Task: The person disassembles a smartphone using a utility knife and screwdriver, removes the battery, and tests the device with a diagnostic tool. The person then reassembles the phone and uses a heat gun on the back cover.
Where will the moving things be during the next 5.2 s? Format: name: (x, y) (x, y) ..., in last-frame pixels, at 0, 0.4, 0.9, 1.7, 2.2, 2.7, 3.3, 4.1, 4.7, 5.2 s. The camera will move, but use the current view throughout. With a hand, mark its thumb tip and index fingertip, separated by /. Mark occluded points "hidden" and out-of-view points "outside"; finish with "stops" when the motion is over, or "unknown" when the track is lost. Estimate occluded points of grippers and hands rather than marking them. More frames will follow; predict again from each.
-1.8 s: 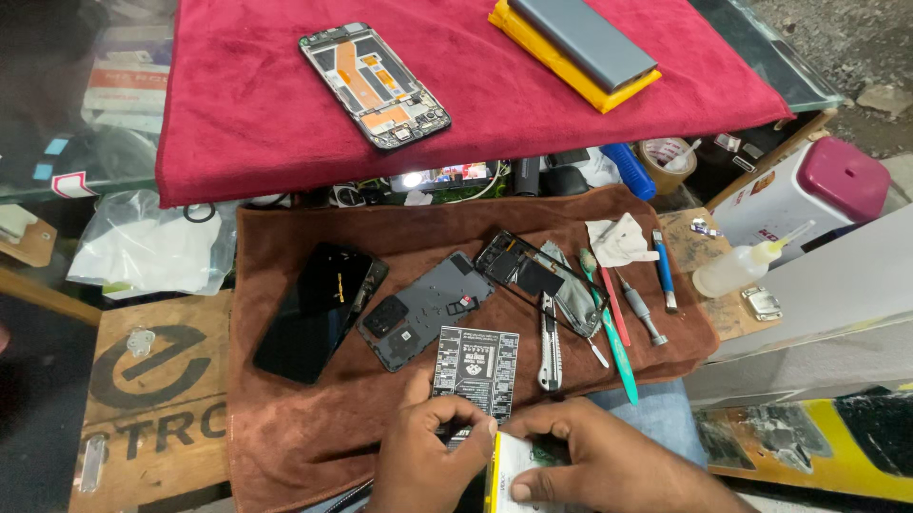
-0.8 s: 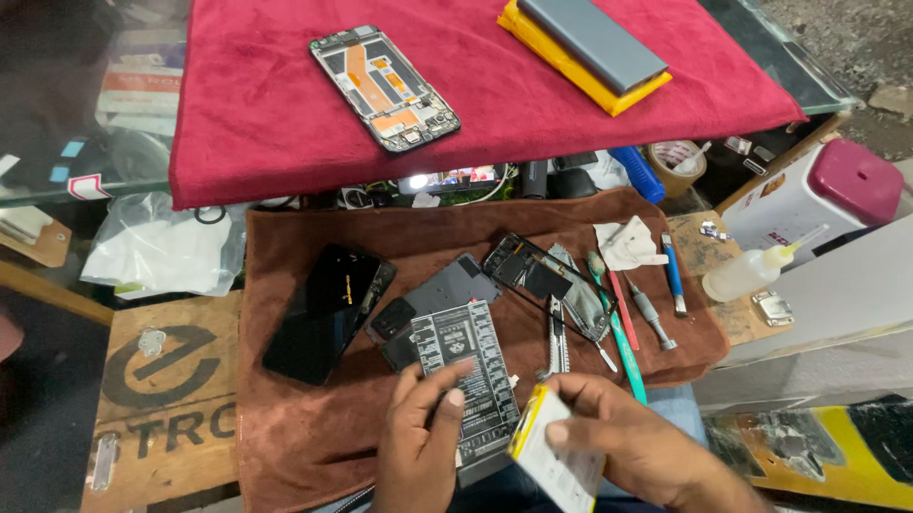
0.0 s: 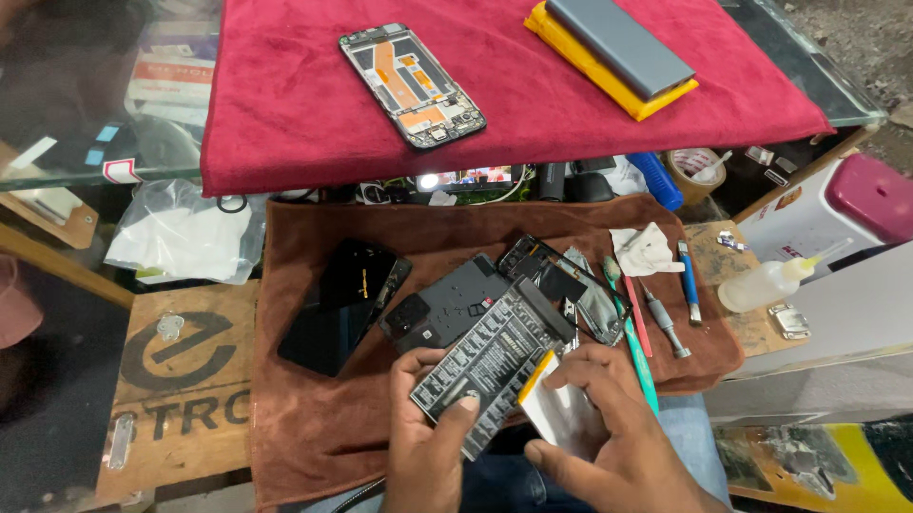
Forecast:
white phone battery with yellow edges: (568, 410) (547, 401) (530, 405) (530, 407) (516, 407) (410, 359) (445, 405) (453, 428) (463, 440) (472, 444)
black battery tester board with red display: (492, 368) (514, 380) (512, 383) (512, 386) (506, 408) (397, 354) (440, 388) (448, 411) (462, 419) (470, 424)
black braided USB cable: (359, 497) (359, 497) (359, 497) (359, 497) (359, 497) (359, 497) (546, 423) (584, 488) (592, 482) (605, 476)
left hand: (472, 402)/(443, 352) (481, 409)/(469, 373) (479, 416)/(479, 380) (478, 409)/(478, 392) (457, 391)/(464, 391) (334, 354)/(364, 341) (374, 360)/(383, 370) (405, 370)/(399, 388) (422, 374)/(413, 391) (415, 367)/(422, 386)
right hand: (542, 454)/(553, 387) (519, 443)/(534, 381) (504, 450)/(518, 385) (505, 451)/(518, 390) (494, 448)/(504, 384) (544, 375)/(547, 361) (578, 388)/(557, 383) (551, 419)/(554, 444) (553, 445)/(528, 386) (542, 395)/(514, 381)

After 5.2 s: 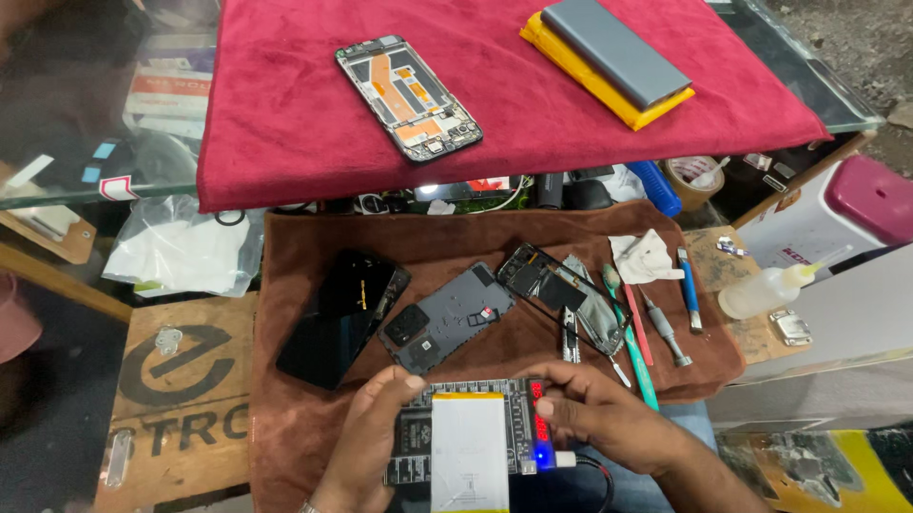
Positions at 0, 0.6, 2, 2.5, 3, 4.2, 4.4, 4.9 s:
white phone battery with yellow edges: (469, 453) (476, 325) (94, 140) (142, 125) stops
black battery tester board with red display: (468, 432) (494, 328) (123, 148) (169, 136) stops
black braided USB cable: (605, 482) (471, 478) (42, 357) (66, 383) (103, 422) stops
black phone midframe: (562, 296) (562, 296) (562, 296) (562, 296) (562, 296) (426, 389) (423, 382) (428, 371)
gray electric rotary tool with thin metal bit: (549, 190) (549, 190) (549, 190) (549, 190) (549, 190) (549, 190) (559, 205) (587, 250)
left hand: (411, 375)/(419, 394) (471, 408)/(466, 380) (40, 207)/(44, 197) (214, 313)/(152, 294) (458, 378)/(419, 323) (392, 404)/(447, 331) (352, 361)/(443, 332) (356, 352)/(462, 332)
right hand: (540, 402)/(511, 387) (531, 404)/(510, 358) (528, 413)/(510, 389) (517, 432)/(505, 409) (590, 347)/(611, 283) (544, 325)/(524, 353) (553, 195)/(551, 185) (543, 155)/(562, 141)

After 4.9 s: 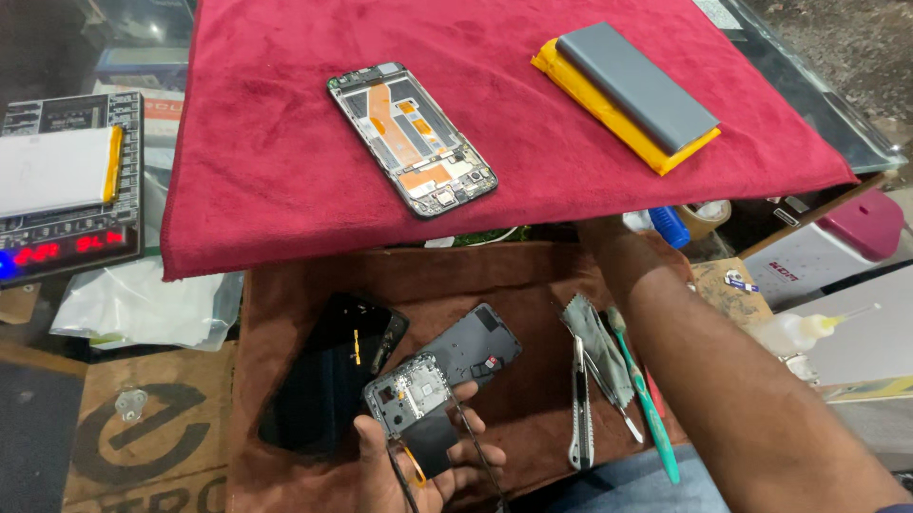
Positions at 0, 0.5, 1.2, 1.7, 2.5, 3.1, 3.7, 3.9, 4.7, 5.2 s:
black phone midframe: (432, 435) (434, 437) (443, 456) (443, 457) (489, 464) (509, 475) (502, 510) outside outside (493, 512)
gray electric rotary tool with thin metal bit: (603, 301) (647, 376) outside outside outside outside outside stops
left hand: (354, 423)/(469, 388) (364, 429)/(467, 395) (385, 436)/(467, 401) (387, 431)/(466, 401) (402, 440)/(548, 408) (446, 428)/(550, 392) (476, 449)/(584, 423) (484, 457)/(592, 439) (484, 458)/(592, 452) (484, 457)/(588, 439)
right hand: (548, 180)/(567, 166) (664, 387)/(614, 345) outside/(695, 478) outside/(696, 484) outside/(664, 494) outside outside outside outside outside

